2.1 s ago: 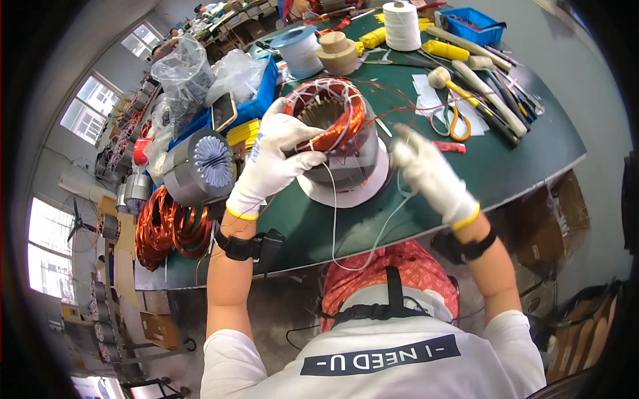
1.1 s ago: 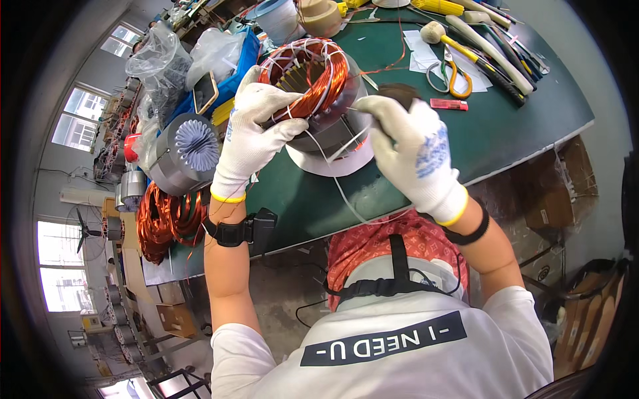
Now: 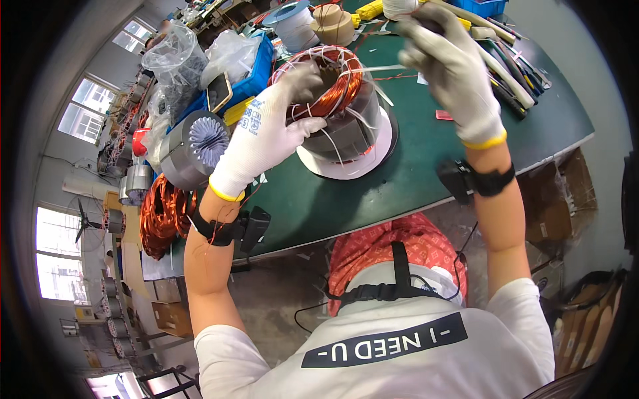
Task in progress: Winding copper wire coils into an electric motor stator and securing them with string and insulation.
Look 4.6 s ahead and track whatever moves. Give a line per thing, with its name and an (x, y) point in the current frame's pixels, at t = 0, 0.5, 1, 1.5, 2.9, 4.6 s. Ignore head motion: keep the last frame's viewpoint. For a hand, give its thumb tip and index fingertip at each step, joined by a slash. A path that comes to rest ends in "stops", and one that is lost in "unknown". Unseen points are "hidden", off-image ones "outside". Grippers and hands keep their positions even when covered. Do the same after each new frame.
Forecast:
white binding string: (377, 70) (387, 117) (418, 183) (353, 139) (346, 126) (453, 125)
left hand: (325, 132)/(317, 75) (322, 127)/(324, 99) (319, 129)/(327, 98) (318, 127)/(325, 98) (337, 122)/(328, 99) (345, 121)/(333, 103)
right hand: (418, 33)/(408, 19) (462, 111)/(442, 92) (463, 167)/(461, 154) (376, 173)/(365, 177) (340, 165)/(330, 163) (519, 160)/(517, 152)

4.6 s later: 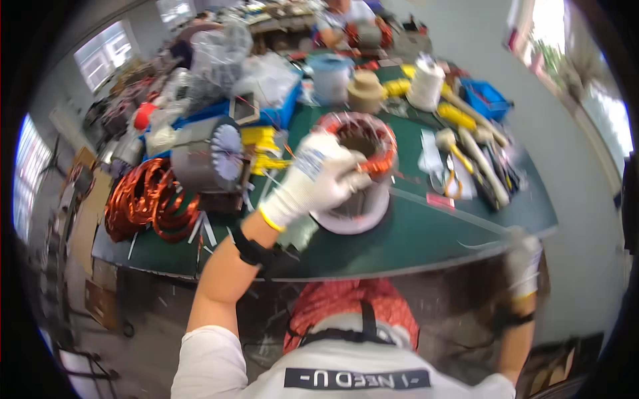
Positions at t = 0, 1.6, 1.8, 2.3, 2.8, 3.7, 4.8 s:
white binding string: (439, 207) (376, 236) (389, 231) (382, 192) (387, 189) (398, 217) (352, 206)
left hand: (366, 182)/(361, 164) (352, 181)/(362, 156) (364, 180)/(364, 157) (351, 176)/(361, 112) (358, 176)/(369, 159) (357, 180)/(372, 168) (366, 185)/(364, 169)
right hand: (487, 243)/(486, 237) (386, 201)/(377, 190) (389, 191)/(384, 180) (412, 144)/(412, 137) (402, 198)/(401, 179) (391, 168)/(396, 176) (346, 223)/(343, 215)

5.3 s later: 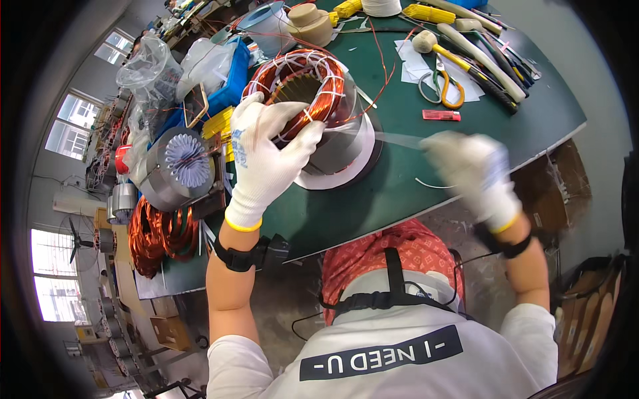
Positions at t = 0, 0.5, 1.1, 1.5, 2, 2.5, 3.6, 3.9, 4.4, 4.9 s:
white binding string: (389, 138) (356, 194) (384, 153) (365, 166) (338, 167) (335, 166) (419, 123) (380, 187) (332, 136) (330, 126)
left hand: (319, 129)/(306, 115) (305, 131)/(307, 110) (311, 126)/(294, 108) (309, 127)/(290, 117) (314, 125)/(288, 122) (312, 121)/(236, 109) (316, 128)/(314, 107) (314, 129)/(315, 108) (311, 128)/(312, 111) (316, 135)/(311, 105)
right hand: (435, 151)/(428, 135) (354, 141)/(338, 95) (336, 47)/(330, 40) (420, 113)/(388, 77) (356, 139)/(341, 133) (314, 135)/(293, 100) (517, 139)/(509, 130) (410, 167)/(403, 151) (349, 174)/(340, 172) (336, 176)/(327, 179)

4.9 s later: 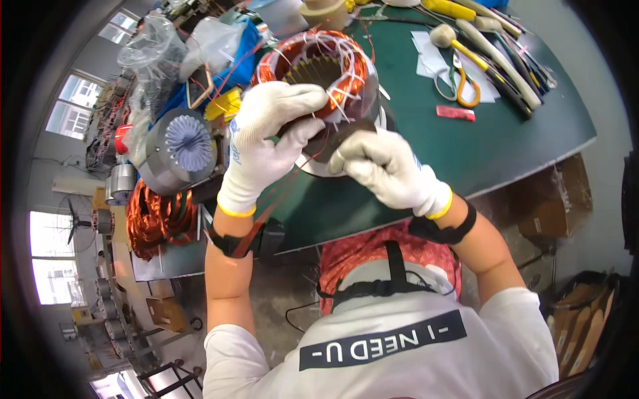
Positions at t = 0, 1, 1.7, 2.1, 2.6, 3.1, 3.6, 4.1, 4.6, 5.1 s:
stator with copper windings: (323, 90) (321, 88) (324, 92) (326, 95) (324, 98) (332, 99) (324, 69) (339, 90) (315, 95) (315, 95)
white binding string: (342, 116) (344, 121) (338, 121) (411, 106) (360, 140) (419, 120) (384, 129) (337, 143) (343, 161) (322, 167)
thin metal lacing needle: hidden hidden hidden hidden hidden (476, 146) (445, 163) (411, 181) (378, 198) (485, 111)
scissors with orange and green handles: (457, 82) (457, 82) (457, 82) (457, 82) (457, 82) (457, 82) (457, 82) (457, 82) (457, 82) (474, 84)
left hand: (328, 125)/(325, 93) (332, 127)/(323, 98) (341, 112)/(328, 91) (336, 111)/(324, 89) (340, 109)/(322, 83) (333, 107)/(325, 84) (315, 103)/(309, 77) (322, 110)/(316, 83) (391, 216)/(387, 181) (493, 314)/(525, 269)
right hand: (346, 169)/(336, 171) (354, 176)/(343, 184) (364, 165)/(350, 160) (470, 62)/(451, 22) (376, 143)/(366, 122) (483, 153)/(482, 141) (348, 168)/(323, 156) (338, 180)/(324, 190) (409, 209)/(390, 186) (443, 76)/(461, 65)

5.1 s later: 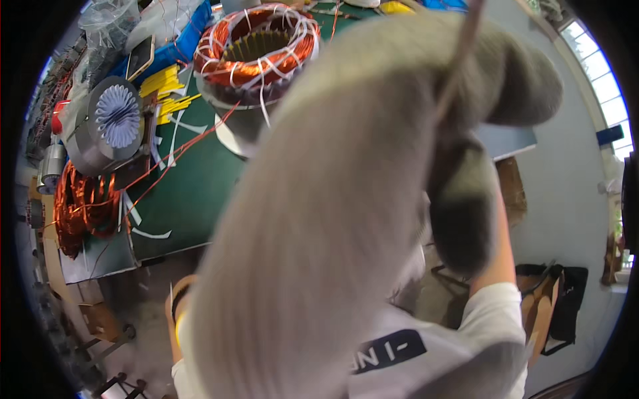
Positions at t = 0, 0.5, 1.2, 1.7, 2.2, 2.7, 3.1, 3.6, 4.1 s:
white binding string: (265, 108) (268, 100) (270, 96) (252, 92) (269, 88) (270, 89) (236, 125) (266, 90) (265, 115)
thin metal lacing needle: (459, 60) (330, 96) (264, 127) (273, 130) (273, 130) (270, 128) (295, 243) (260, 128) (258, 151)
scissors with orange and green handles: (415, 84) (428, 88) (373, 116) (339, 109) (335, 108) (339, 111) (439, 86) (434, 99) (434, 99)
red-pink lighter: (393, 106) (393, 106) (393, 106) (393, 106) (393, 106) (393, 106) (393, 106) (386, 103) (308, 100)
left hand: (490, 271)/(502, 228) (372, 134)/(357, 111) (275, 110)/(261, 106) (279, 113)/(267, 107) (276, 110)/(264, 104) (269, 107)/(262, 102) (311, 196)/(298, 165) (268, 117)/(254, 101) (267, 142)/(257, 139)
right hand: (387, 73)/(407, 66) (415, 78)/(419, 78) (377, 154)/(385, 110) (350, 148)/(364, 108) (343, 150)/(358, 107) (339, 153)/(353, 107) (434, 99)/(439, 79) (387, 109)/(388, 98) (280, 112)/(301, 86)

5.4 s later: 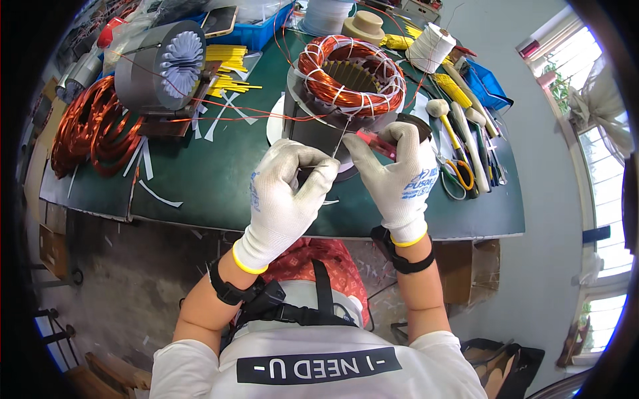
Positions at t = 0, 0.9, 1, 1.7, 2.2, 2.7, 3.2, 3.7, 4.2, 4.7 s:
white binding string: (339, 142) (320, 177) (316, 176) (338, 206) (370, 243) hidden hidden hidden hidden hidden
thin metal lacing needle: (312, 168) hidden hidden hidden hidden hidden (398, 253) hidden hidden hidden
red-pink lighter: (375, 143) (375, 141) (376, 141) (426, 161) (426, 161) (426, 161) (426, 161) (426, 161) (426, 161) hidden
green table mat: (351, 199) (351, 199) (351, 199) (351, 199) (351, 199) (351, 199) (351, 199) (422, 160) (394, 170) (385, 179)
left hand: (329, 166)/(322, 165) (317, 185)/(307, 184) (313, 184)/(303, 183) (308, 187)/(324, 190) (308, 189)/(325, 185) (306, 194)/(312, 189) (403, 259)/(401, 248) (417, 197)/(405, 185) (392, 234)/(400, 220) (320, 44)/(335, 55)
right hand: (351, 140)/(384, 136) (353, 140)/(383, 138) (351, 136)/(384, 130) (352, 205)/(362, 169) (400, 240)/(388, 236) (490, 278)/(508, 278) (401, 259)/(381, 249) (444, 251)/(446, 247) (429, 247)/(433, 241) (368, 55)/(358, 45)

